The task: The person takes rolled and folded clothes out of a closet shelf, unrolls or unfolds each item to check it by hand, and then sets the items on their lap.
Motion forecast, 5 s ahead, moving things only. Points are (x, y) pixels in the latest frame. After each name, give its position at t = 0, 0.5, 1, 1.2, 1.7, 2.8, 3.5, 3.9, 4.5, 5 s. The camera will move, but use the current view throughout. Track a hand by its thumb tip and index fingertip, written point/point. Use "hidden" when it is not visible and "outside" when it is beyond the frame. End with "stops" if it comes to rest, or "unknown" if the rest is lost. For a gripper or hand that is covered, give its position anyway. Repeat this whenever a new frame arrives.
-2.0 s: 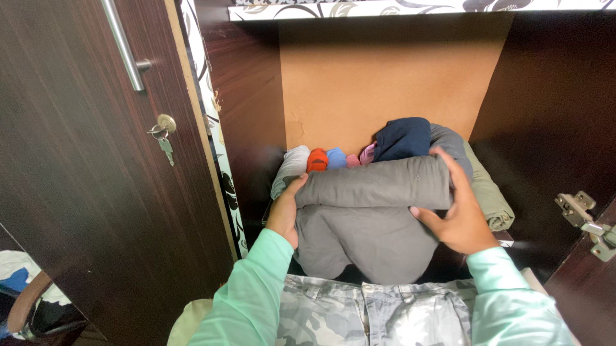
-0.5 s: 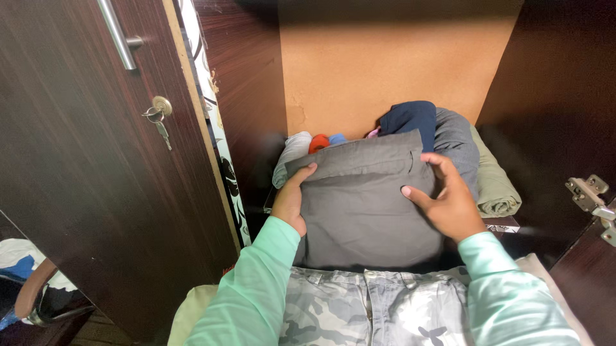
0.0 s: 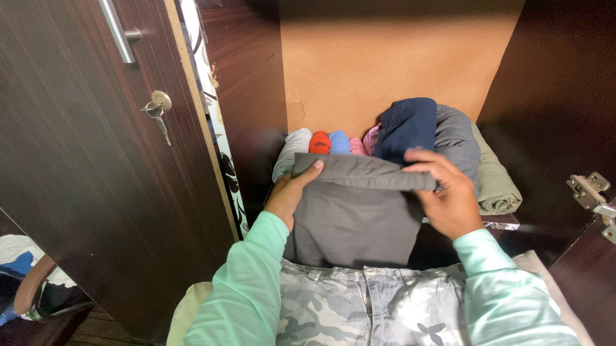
grey buttoned shorts: (356, 207) (369, 205) (362, 213) (376, 204) (368, 191) (533, 169) (395, 333) outside outside (397, 293)
left hand: (318, 166)/(315, 166) (340, 189)/(317, 140) (313, 165)/(313, 180) (332, 166)/(311, 156) (391, 171)/(352, 170) outside (266, 242)/(265, 222) (322, 282)/(304, 289) (325, 287)/(304, 285) (384, 202)/(375, 172)
right hand: (414, 188)/(406, 170) (428, 170)/(427, 170) (401, 191)/(388, 173) (417, 167)/(410, 164) (386, 184)/(380, 184) outside (522, 270)/(537, 261) (455, 311)/(456, 287) (446, 312)/(450, 288) (378, 244)/(393, 242)

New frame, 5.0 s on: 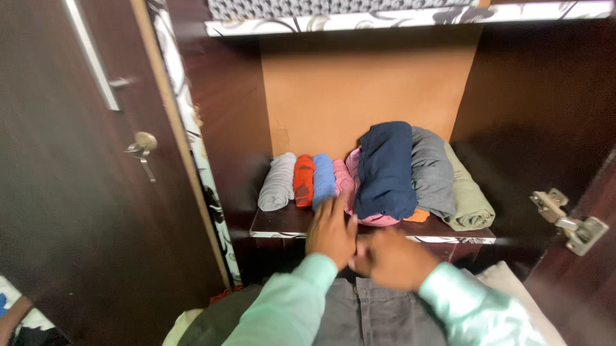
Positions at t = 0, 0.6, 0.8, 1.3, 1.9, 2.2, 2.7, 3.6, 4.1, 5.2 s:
navy drawstring shorts: (386, 170) (386, 170) (386, 170) (386, 170) (402, 179) (367, 193) (386, 212) (355, 232) (364, 242) (373, 241)
left hand: (356, 225)/(346, 197) (357, 233)/(343, 206) (357, 232)/(344, 206) (358, 233)/(344, 207) (361, 213)/(353, 201) (338, 197)/(341, 192) (368, 232)/(356, 234) (306, 188)/(303, 168) (328, 233)/(340, 193) (333, 195)/(322, 186)
right hand: (348, 266)/(365, 264) (346, 286)/(352, 276) (348, 281)/(351, 266) (369, 224)/(374, 200) (420, 208)/(423, 190) (393, 238)/(376, 218) (398, 210)/(390, 214) (397, 213)/(413, 191) (417, 205)/(411, 197) (400, 212)/(392, 209)

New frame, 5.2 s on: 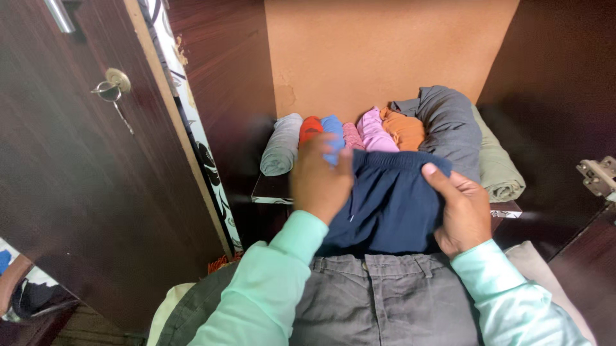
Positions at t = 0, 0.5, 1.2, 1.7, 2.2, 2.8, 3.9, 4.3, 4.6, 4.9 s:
navy drawstring shorts: (387, 204) (373, 187) (393, 197) (383, 187) (381, 196) (380, 201) (379, 211) (382, 208) (385, 215) (383, 211)
left hand: (346, 149)/(333, 139) (408, 177)/(379, 171) (280, 129)/(272, 125) (256, 117)/(251, 110) (261, 134)/(250, 123) (262, 150)/(256, 125) (278, 142)/(266, 123) (274, 142)/(266, 125) (287, 140)/(274, 115) (282, 156)/(297, 155)
right hand: (425, 172)/(416, 169) (408, 184)/(405, 173) (531, 151)/(540, 145) (528, 150)/(537, 137) (511, 155)/(535, 136) (518, 162)/(524, 155) (497, 167)/(497, 170) (528, 159)/(521, 167) (543, 161)/(536, 169) (525, 163)/(519, 170)

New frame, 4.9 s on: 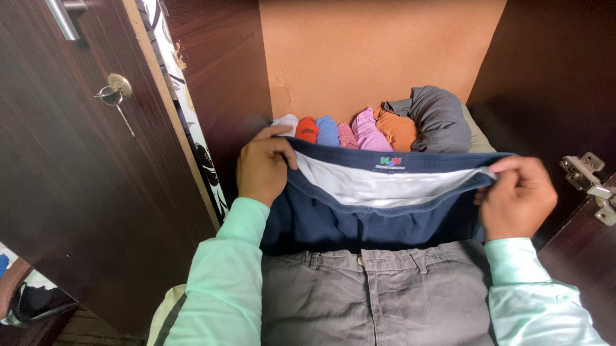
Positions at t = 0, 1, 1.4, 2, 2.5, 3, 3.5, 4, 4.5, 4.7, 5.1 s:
navy drawstring shorts: (377, 207) (381, 196) (377, 208) (367, 203) (379, 204) (381, 182) (412, 87) (358, 261) (364, 287) (364, 297) (368, 285)
left hand: (279, 155)/(293, 154) (290, 191)/(284, 118) (288, 191)/(295, 153) (262, 141)/(260, 126) (273, 148)/(263, 143) (185, 114)/(183, 102) unknown
right hand: (514, 158)/(508, 165) (479, 192)/(501, 157) (492, 195)/(476, 172) (481, 207)/(472, 188) (496, 183)/(491, 188) (587, 146)/(583, 130) outside (511, 222)/(503, 226) (425, 264)/(432, 231) (407, 293)/(412, 259) (397, 264)/(403, 231)

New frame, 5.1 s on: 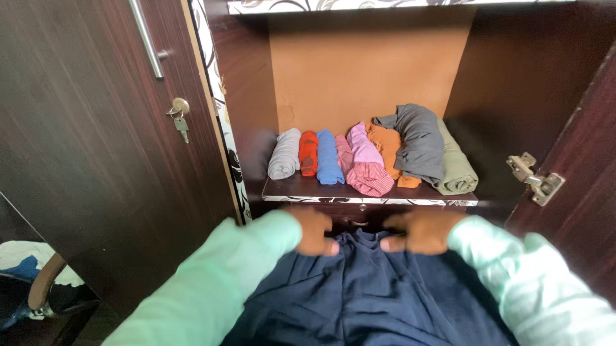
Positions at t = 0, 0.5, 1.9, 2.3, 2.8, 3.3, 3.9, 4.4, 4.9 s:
grey shirt with yellow trim: (419, 144) (419, 144) (412, 126) (416, 116) (410, 119) (378, 157) (365, 175) (356, 176) (358, 177)
left hand: (337, 247)/(326, 227) (348, 180)/(335, 160) (377, 173)/(370, 146) (393, 147)/(395, 129) (380, 154)/(391, 118) (340, 178)/(332, 148) (333, 157)/(318, 155) (320, 185)/(316, 154) (322, 166)/(317, 165)
right hand: (382, 244)/(387, 221) (357, 182)/(363, 170) (397, 158)/(423, 131) (395, 152)/(425, 130) (408, 154)/(423, 135) (403, 165)/(397, 148) (423, 143)/(392, 145) (386, 171)/(401, 142) (396, 167)/(402, 153)

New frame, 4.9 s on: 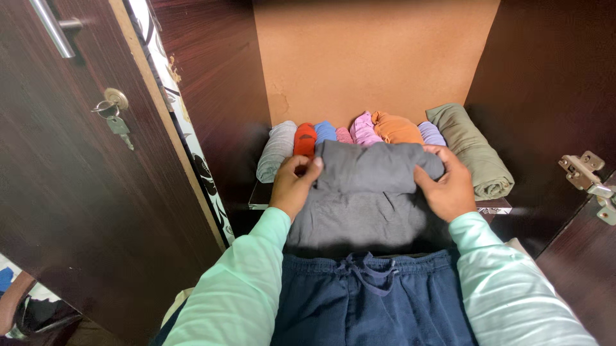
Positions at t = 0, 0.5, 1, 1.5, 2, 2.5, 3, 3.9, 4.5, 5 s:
grey shirt with yellow trim: (368, 192) (376, 189) (374, 177) (375, 192) (376, 194) (353, 194) (376, 185) (372, 196) (388, 173) (377, 186)
left hand: (322, 169)/(317, 167) (325, 183)/(333, 144) (343, 165)/(322, 139) (313, 141)/(328, 147) (350, 188)/(330, 133) (301, 152)/(314, 148) (326, 153)/(328, 150) (364, 157)/(363, 167) (249, 112)/(265, 107) (250, 133)/(249, 123)
right hand: (417, 171)/(423, 153) (433, 159)/(420, 161) (446, 153)/(436, 166) (404, 177)/(411, 149) (416, 154)/(404, 155) (378, 186)/(389, 140) (420, 149)/(404, 146) (400, 152)/(369, 151) (557, 118)/(520, 106) (487, 140)/(478, 126)

